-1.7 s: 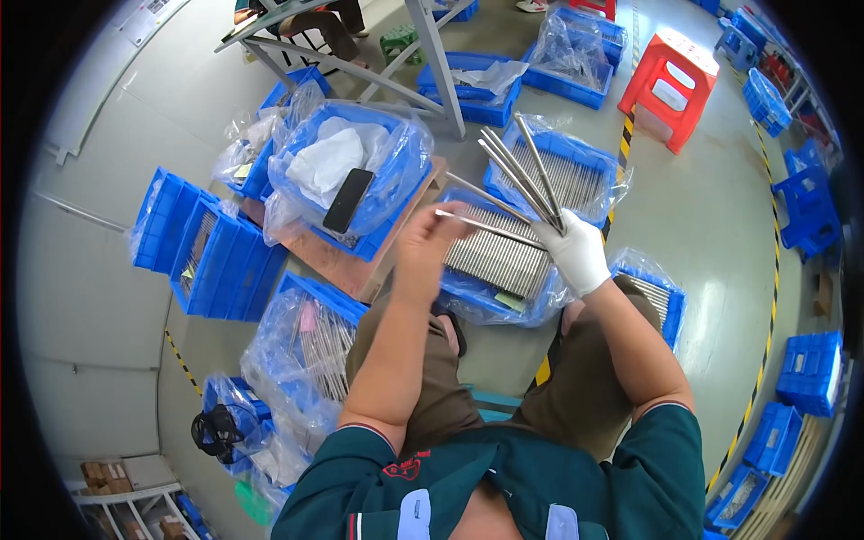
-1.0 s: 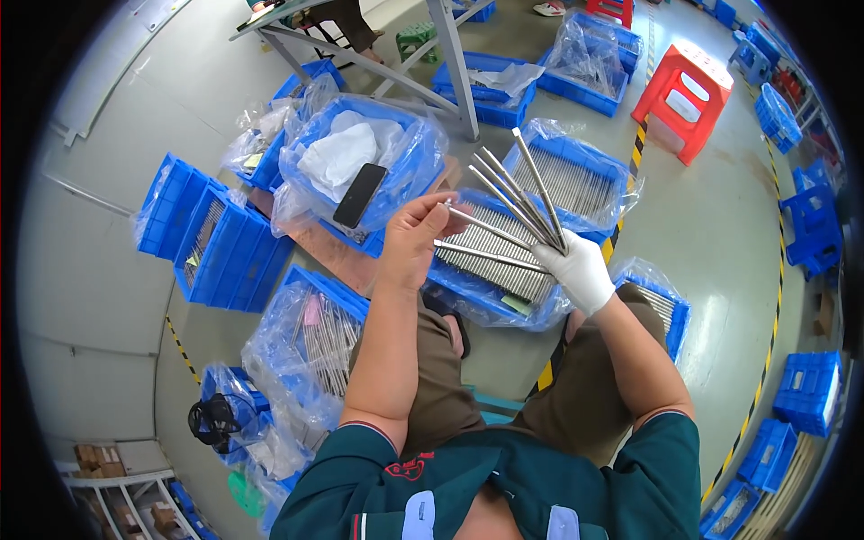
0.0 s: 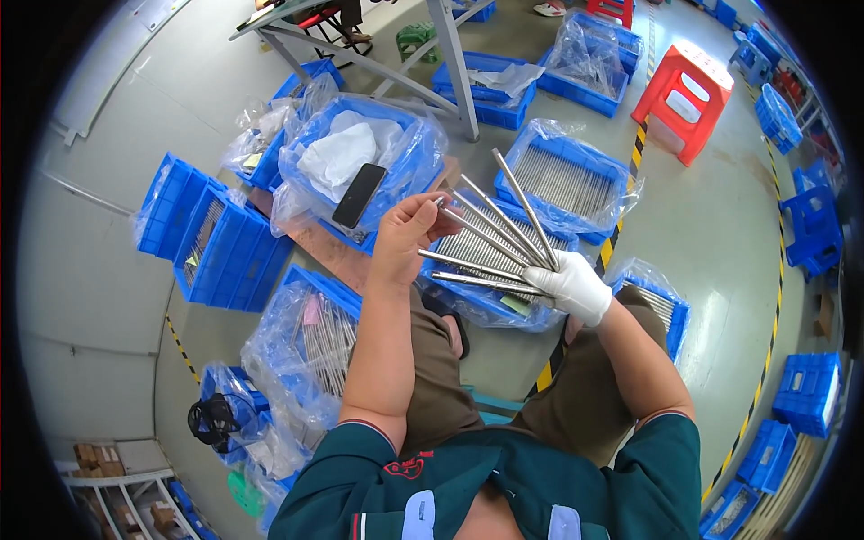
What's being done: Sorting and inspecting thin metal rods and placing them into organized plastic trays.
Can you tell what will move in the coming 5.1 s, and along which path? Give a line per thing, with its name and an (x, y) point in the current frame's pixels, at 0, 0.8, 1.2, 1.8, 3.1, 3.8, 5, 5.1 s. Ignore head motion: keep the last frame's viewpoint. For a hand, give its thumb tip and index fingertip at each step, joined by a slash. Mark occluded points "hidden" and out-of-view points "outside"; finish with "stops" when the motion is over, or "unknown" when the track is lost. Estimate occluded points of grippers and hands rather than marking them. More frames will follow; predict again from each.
bunch of thin metal rods: (499, 246) (496, 248) (489, 255) (489, 254) (483, 301) (479, 328) (455, 257) (455, 258)
small metal ring gauge: (440, 202) (439, 202) (439, 202) (483, 241) (440, 209) (375, 189) (478, 237) (473, 236)
left hand: (431, 204)/(446, 196) (418, 199)/(447, 200) (423, 199)/(446, 200) (482, 247)/(485, 236) (429, 211)/(449, 203) (376, 193)/(395, 190) (461, 232)/(494, 240) (457, 232)/(488, 239)
right hand: (524, 270)/(524, 278) (524, 259)/(528, 285) (519, 269)/(522, 289) (514, 269)/(522, 290) (512, 308)/(520, 328) (508, 324)/(514, 347) (450, 245)/(449, 249) (451, 244)/(453, 250)

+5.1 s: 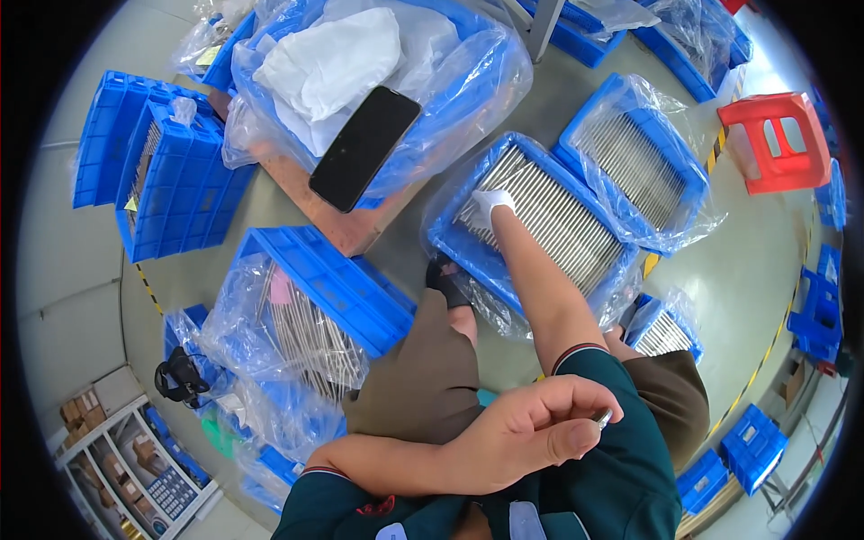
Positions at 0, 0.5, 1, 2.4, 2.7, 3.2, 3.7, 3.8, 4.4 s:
small metal ring gauge: (605, 418) (604, 418) (603, 359) (614, 255) (608, 260) (589, 313) (546, 262) (547, 281) (518, 265)
bunch of thin metal rods: hidden hidden hidden (650, 171) (642, 181) (674, 177) (672, 305) (664, 301) (704, 337)
left hand: (590, 427)/(616, 410) (592, 425)/(615, 407) (596, 362)/(618, 352) (611, 235)/(611, 264) (608, 242)/(604, 268) (580, 299)/(599, 308) (515, 250)/(564, 264) (527, 262)/(574, 284) (490, 250)/(534, 268)
right hand: (474, 191)/(473, 196) (498, 189)/(510, 183) (558, 145)/(557, 140) (643, 192)/(646, 195) (630, 185)/(631, 191) (665, 175)/(661, 178) (594, 328)/(586, 304) (582, 338)/(572, 318) (660, 387)/(648, 374)

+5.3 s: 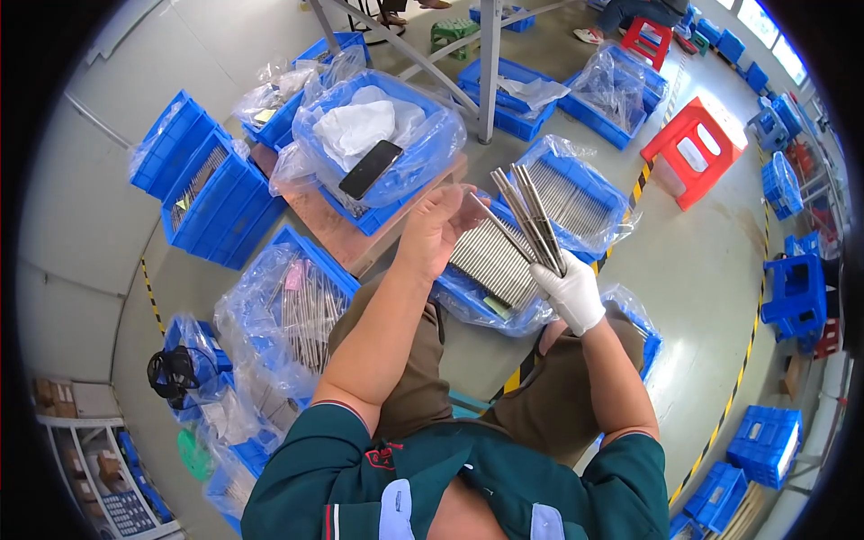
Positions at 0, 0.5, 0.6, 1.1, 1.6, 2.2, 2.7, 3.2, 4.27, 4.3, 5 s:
small metal ring gauge: (466, 194) (478, 206) (479, 207) (455, 200) (465, 200) (490, 232) (435, 186) (460, 197) (498, 229) (500, 227) (461, 197)
bunch of thin metal rods: (529, 225) (530, 222) (533, 224) (530, 225) (515, 234) (512, 238) (514, 239) (512, 235) (515, 241) (516, 239) (497, 254)
left hand: (453, 188)/(473, 190) (473, 205)/(486, 199) (475, 208)/(485, 201) (464, 201)/(467, 200) (455, 194)/(470, 194) (481, 235)/(490, 225) (428, 183)/(443, 184) (447, 188)/(470, 195) (485, 225)/(499, 219) (483, 222)/(497, 216) (445, 196)/(467, 184)
right hand: (533, 265)/(538, 265) (536, 264)/(540, 261) (536, 265)/(541, 261) (534, 268)/(538, 264) (529, 281)/(534, 281) (522, 284)/(522, 277) (528, 288)/(525, 280) (522, 269)/(521, 271) (534, 272)/(529, 275) (535, 272)/(530, 276) (523, 272)/(518, 289)

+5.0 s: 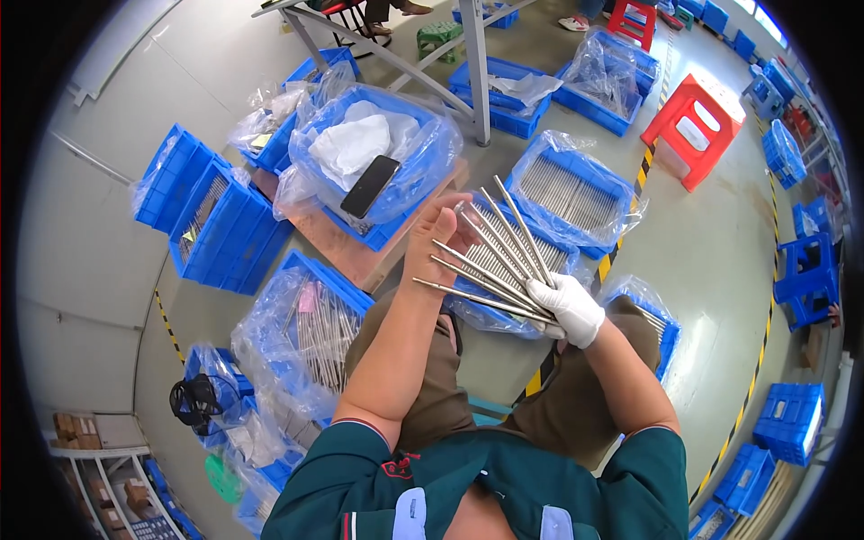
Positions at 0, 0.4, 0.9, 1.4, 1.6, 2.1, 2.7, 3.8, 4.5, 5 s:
small metal ring gauge: (460, 211) (475, 211) (491, 242) (437, 206) (456, 208) (420, 203) (448, 216) (455, 211) (481, 218) (476, 223)
bunch of thin metal rods: (502, 263) (509, 263) (515, 265) (510, 262) (505, 270) (518, 245) (500, 249) (500, 260) (511, 269) (504, 267)
left hand: (443, 211)/(465, 196) (469, 217)/(475, 208) (486, 243)/(487, 231) (433, 207)/(441, 200) (443, 205)/(458, 200) (400, 195)/(430, 200) (431, 206)/(451, 212) (435, 204)/(461, 212) (482, 223)/(480, 221) (472, 229)/(478, 216)
right hand: (531, 280)/(527, 297) (539, 277)/(530, 284) (542, 277)/(536, 274) (538, 284)/(533, 289) (532, 290)/(529, 298) (541, 265)/(536, 269) (508, 282)/(507, 285) (531, 280)/(527, 290) (542, 282)/(537, 290) (540, 281)/(535, 290)

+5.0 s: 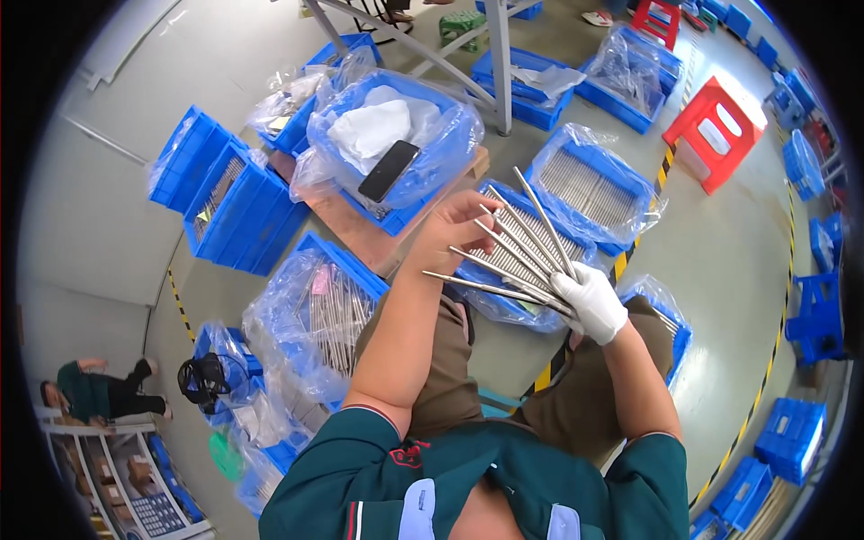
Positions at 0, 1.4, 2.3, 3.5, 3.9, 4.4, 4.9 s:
small metal ring gauge: (494, 213) (438, 191) (434, 181) (507, 221) (474, 189) (479, 168) (522, 188)
bunch of thin metal rods: (520, 259) (512, 269) (511, 275) (507, 276) (536, 247) (510, 259) (506, 281)
left hand: (490, 219)/(496, 206) (424, 198)/(449, 178) (418, 189)/(445, 172) (503, 226)/(517, 215) (458, 181)/(481, 182) (459, 159)/(487, 162) (511, 175)/(533, 193)
right hand: (555, 275)/(550, 284) (541, 294)/(536, 312) (540, 301)/(535, 319) (541, 297)/(531, 318) (545, 273)/(535, 294) (543, 270)/(513, 311) (519, 307)/(499, 314)

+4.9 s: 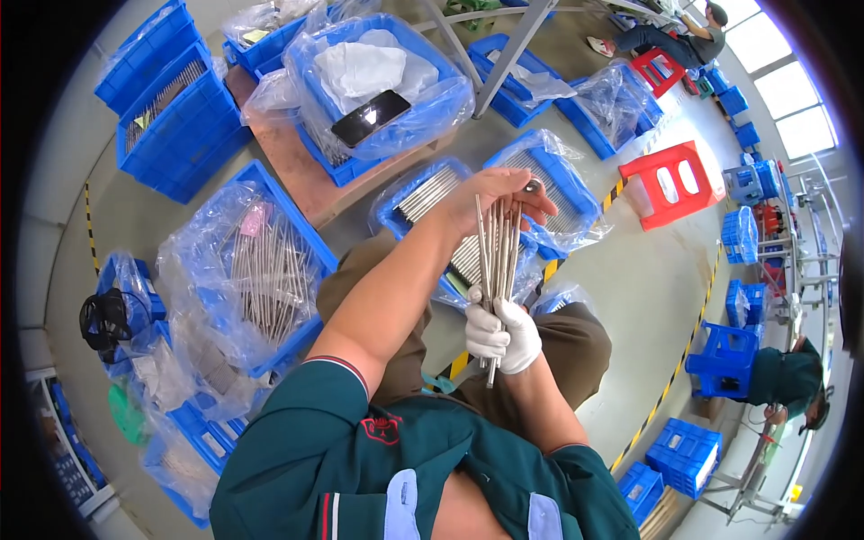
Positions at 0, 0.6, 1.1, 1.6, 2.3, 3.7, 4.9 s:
small metal ring gauge: (532, 186) (533, 227) (528, 236) hidden hidden (502, 175) (494, 175)
bunch of thin metal rods: (495, 270) (600, 245) (575, 241) (576, 258) (484, 309) (556, 209) (536, 222)
left hand: (528, 171)/(539, 194) (523, 212)/(541, 230) (524, 220)/(541, 234) (533, 237)/(531, 259) (522, 251)/(503, 245) (494, 169)/(506, 173) (488, 173)/(496, 172)
right hand: (503, 298)/(480, 300) (568, 242)/(563, 247) (570, 219)/(582, 211) (627, 232)/(630, 226) (507, 341)/(475, 351) (552, 248)/(558, 247) (537, 263)/(538, 259)

